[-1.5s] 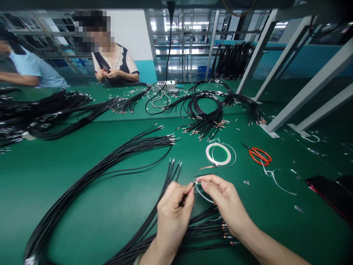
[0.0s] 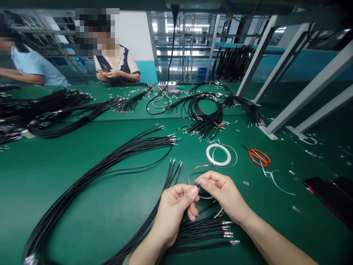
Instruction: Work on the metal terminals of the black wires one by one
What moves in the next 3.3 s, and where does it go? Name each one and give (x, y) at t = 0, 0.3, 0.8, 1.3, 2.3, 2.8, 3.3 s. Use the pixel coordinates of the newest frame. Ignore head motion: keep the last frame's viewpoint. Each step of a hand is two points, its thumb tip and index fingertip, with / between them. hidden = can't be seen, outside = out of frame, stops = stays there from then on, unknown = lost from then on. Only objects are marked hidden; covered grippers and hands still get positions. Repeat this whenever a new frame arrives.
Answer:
black wire with metal terminal: (197, 186) (199, 186) (205, 173) (196, 187) stops
white-backed copper tape strip: (190, 177) (192, 174) (199, 168) (194, 168) (191, 171) stops
left hand: (200, 188)/(200, 196) (200, 187)/(200, 194) (209, 207)/(212, 211) (195, 190)/(198, 184) (197, 193)/(202, 186) (191, 194)/(196, 188) (194, 195)/(200, 191)
right hand: (201, 179)/(198, 186) (202, 181)/(203, 182) (208, 174)/(204, 178) (199, 189)/(197, 194) (201, 182)/(201, 196) (202, 192)/(198, 192) (200, 191)/(197, 195)

